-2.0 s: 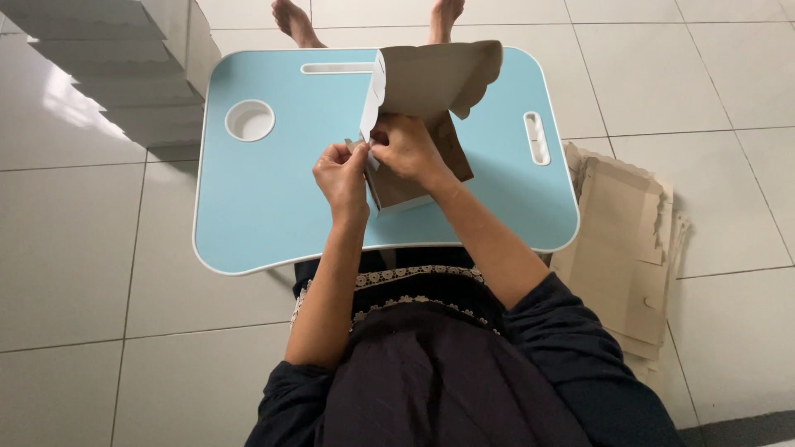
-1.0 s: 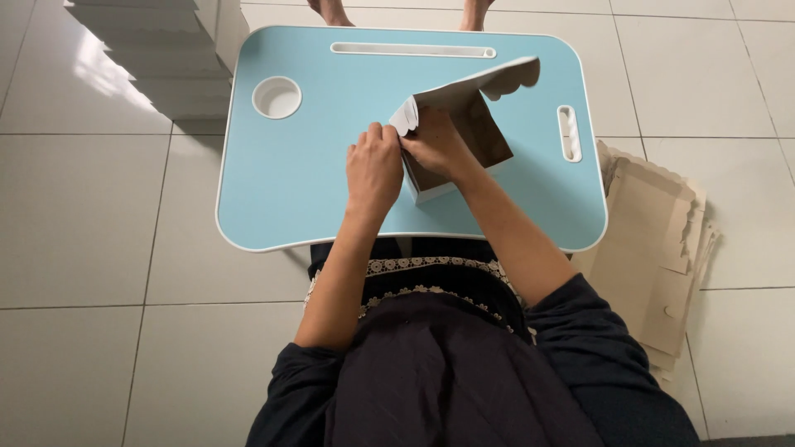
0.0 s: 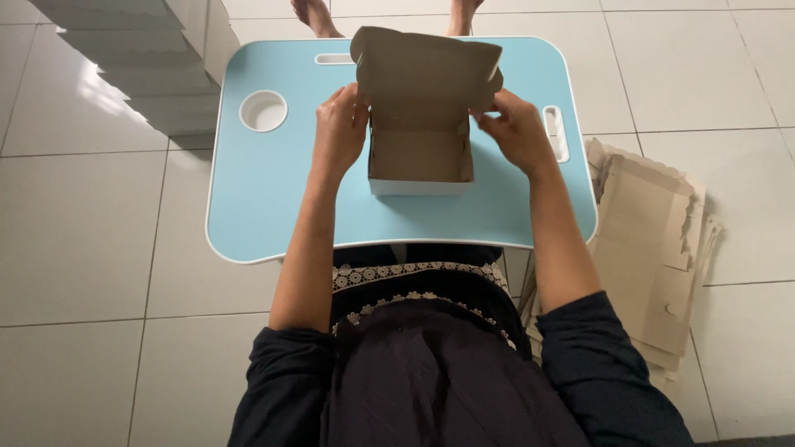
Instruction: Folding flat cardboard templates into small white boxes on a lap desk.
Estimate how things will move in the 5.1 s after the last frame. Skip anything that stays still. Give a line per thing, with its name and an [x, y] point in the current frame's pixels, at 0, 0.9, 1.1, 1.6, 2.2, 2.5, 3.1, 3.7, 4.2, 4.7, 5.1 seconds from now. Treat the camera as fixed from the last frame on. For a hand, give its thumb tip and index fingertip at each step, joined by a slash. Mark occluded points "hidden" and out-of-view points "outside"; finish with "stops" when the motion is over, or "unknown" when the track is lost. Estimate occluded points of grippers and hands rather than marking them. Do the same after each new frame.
white cardboard box with scalloped lid: [421, 122] [400, 139] [394, 138] [389, 134] [388, 139] [382, 146] [381, 154] [434, 163] [425, 158] [433, 172] [434, 167]
left hand: [362, 106]/[368, 93] [431, 156]/[422, 135] [423, 132]/[421, 123] [427, 127]/[429, 109] [432, 138]/[432, 123] [432, 148]/[433, 135] [440, 160]/[453, 144] [402, 141]/[367, 85] [381, 129]/[377, 88] [410, 132]/[402, 102] [417, 126]/[415, 123]
right hand: [472, 115]/[470, 103] [454, 120]/[448, 98] [446, 128]/[446, 106] [450, 131]/[447, 126] [443, 142]/[445, 136] [449, 143]/[450, 142] [426, 153]/[450, 118] [485, 93]/[490, 94] [440, 155]/[451, 151] [439, 116]/[439, 108] [439, 121]/[435, 115]

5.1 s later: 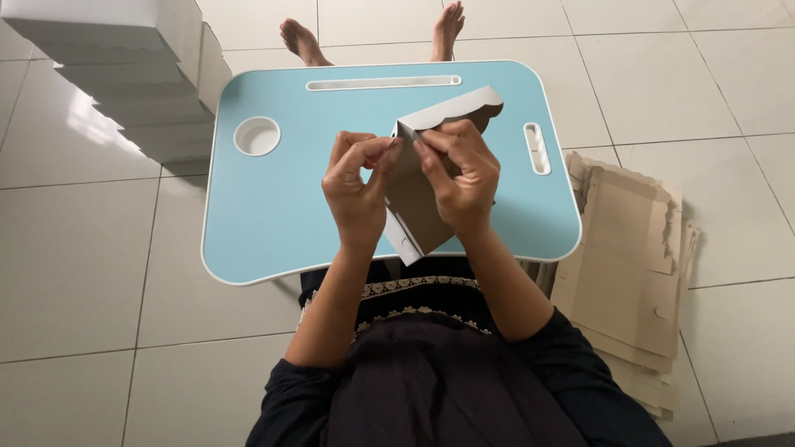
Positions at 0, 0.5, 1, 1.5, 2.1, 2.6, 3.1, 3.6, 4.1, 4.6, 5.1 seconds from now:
white cardboard box with scalloped lid: [419, 184] [417, 183] [422, 182] [425, 178] [403, 162] [396, 152] [399, 160] [398, 157] stops
left hand: [401, 145]/[399, 143] [401, 150]/[399, 142] [399, 152]/[395, 153] [390, 145]/[378, 147] [341, 122]/[334, 108] [340, 134]/[343, 118] [348, 158]/[350, 129] [322, 142]/[310, 109] [360, 166]/[355, 131] [384, 163]/[354, 129] [421, 188]/[405, 147]
right hand: [421, 140]/[417, 135] [420, 152]/[410, 150] [426, 153]/[421, 149] [394, 157]/[394, 150] [451, 145]/[452, 138] [447, 118]/[450, 119] [443, 131]/[438, 121] [471, 126]/[469, 105] [439, 160]/[442, 134] [461, 186]/[455, 173] [449, 186]/[449, 177]

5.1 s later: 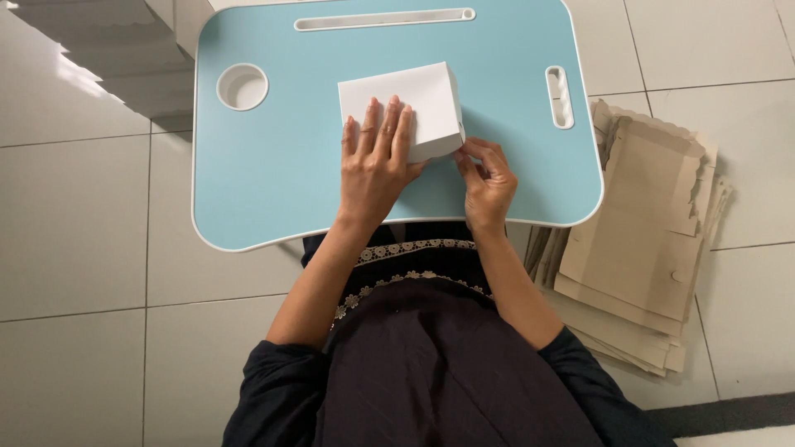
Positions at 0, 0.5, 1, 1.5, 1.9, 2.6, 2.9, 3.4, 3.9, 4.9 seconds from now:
white cardboard box with scalloped lid: [402, 114] [399, 115] [398, 116] [127, 152] outside [109, 137] [150, 156] stops
flat brown-and-white cardboard box template: [637, 215] [637, 215] [637, 215] [637, 215] [637, 215] [637, 215] [637, 215] [637, 215] [626, 236] [676, 247]
left hand: [426, 153]/[409, 108] [438, 166]/[423, 110] [373, 104]/[354, 57] [213, 117]/[161, 93] [95, 186]/[65, 188] [173, 176]/[151, 192] [188, 149]/[128, 135] [330, 155]/[310, 119] [520, 273]/[560, 238] [343, 88]/[344, 64]
right hand: [457, 152]/[457, 142] [486, 140]/[492, 122] [431, 104]/[448, 63] [273, 75]/[268, 34] [231, 122]/[217, 93] [237, 165]/[220, 136] [279, 158]/[269, 130] [374, 149]/[379, 115] [539, 212]/[576, 194] [683, 220]/[674, 222]

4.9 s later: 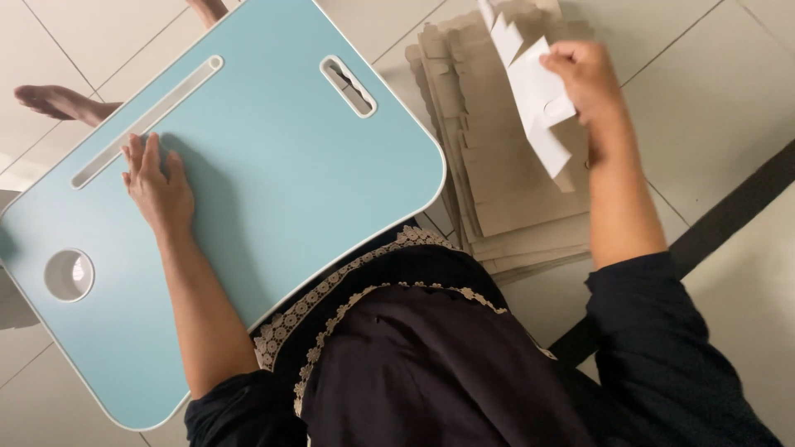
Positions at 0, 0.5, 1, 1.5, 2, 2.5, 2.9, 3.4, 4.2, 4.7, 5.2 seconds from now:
flat brown-and-white cardboard box template: [537, 99] [238, 149] [187, 183] [179, 170] [176, 181] [196, 165] [203, 162] [225, 178] [220, 186] [227, 174] [227, 184]
left hand: [170, 157]/[155, 135] [129, 154]/[148, 103] [176, 187]/[124, 150] [289, 253]/[243, 216] [234, 270]/[238, 258] [331, 252]/[277, 200] [323, 263]/[260, 212] [261, 294]/[263, 256] [213, 222]/[144, 210] [301, 185]/[273, 149] [299, 176]/[257, 146]
right hand: [545, 60]/[540, 68] [234, 139]/[246, 137] [278, 160]/[267, 113] [334, 229]/[302, 168] [350, 171]/[357, 169] [305, 194]/[293, 175] [322, 233]/[316, 155] [385, 198]/[349, 172] [301, 106]/[301, 68] [275, 121]/[250, 112] [232, 116]/[237, 117]

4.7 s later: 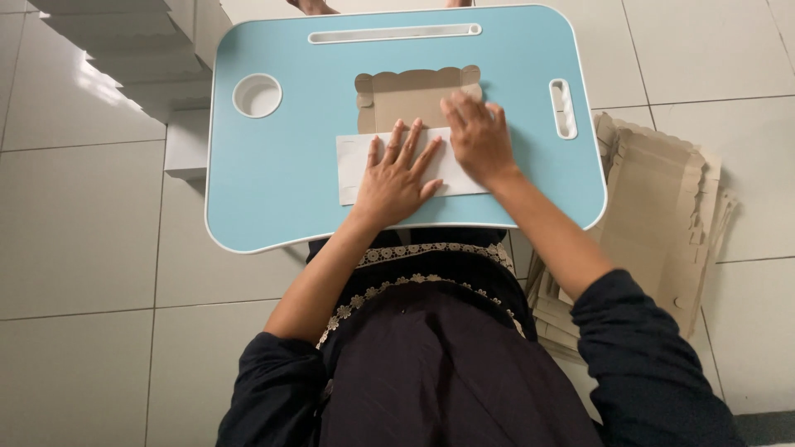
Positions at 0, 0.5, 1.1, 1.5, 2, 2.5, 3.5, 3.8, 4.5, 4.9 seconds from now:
flat brown-and-white cardboard box template: [422, 137] [423, 143] [428, 136] [431, 135] [431, 134] [430, 133] [428, 131] [424, 129] [427, 124] [426, 119]
left hand: [440, 181]/[438, 140] [444, 173]/[428, 129] [419, 123]/[406, 89] [454, 118]/[444, 85] [399, 116]/[383, 84] [419, 120]/[412, 84] [388, 131]/[377, 96] [402, 148]/[385, 107] [422, 216]/[406, 194] [389, 196]/[374, 181]
right hand: [454, 122]/[442, 103] [433, 97]/[435, 100] [410, 104]/[417, 86] [459, 109]/[466, 78] [407, 117]/[417, 84] [452, 107]/[463, 73] [458, 153]/[468, 103] [453, 150]/[468, 109] [462, 215]/[461, 186] [488, 192]/[493, 156]

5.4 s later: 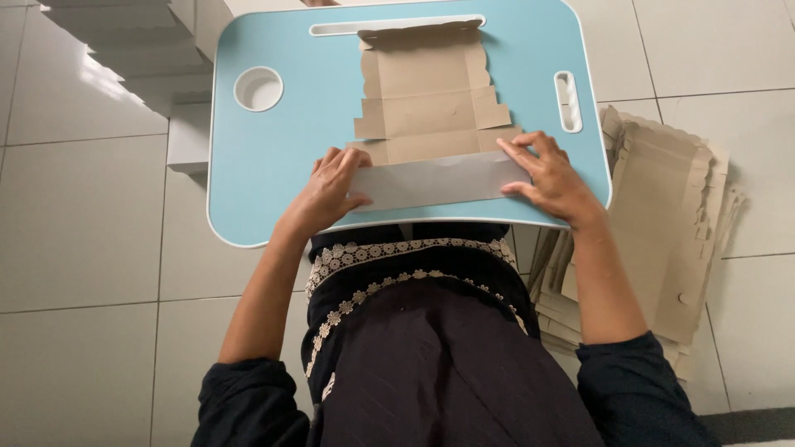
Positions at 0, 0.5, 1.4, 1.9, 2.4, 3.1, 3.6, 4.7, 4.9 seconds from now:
flat brown-and-white cardboard box template: [430, 118] [416, 119] [411, 111] [410, 107] [403, 112] [407, 110] stops
left hand: [367, 205]/[368, 166] [367, 196]/[370, 210] [431, 221]/[445, 182] [428, 212]/[440, 177] [347, 161]/[356, 129] [406, 121]/[389, 88] [440, 115]/[436, 83] [446, 111]/[435, 78] [445, 113]/[430, 78]
right hand: [502, 193]/[499, 144] [501, 193]/[495, 194] [519, 164]/[511, 144] [474, 100]/[471, 71] [423, 123]/[442, 83] [423, 126]/[440, 87] [454, 145]/[447, 122] [469, 128]/[445, 117] [451, 96]/[437, 75]

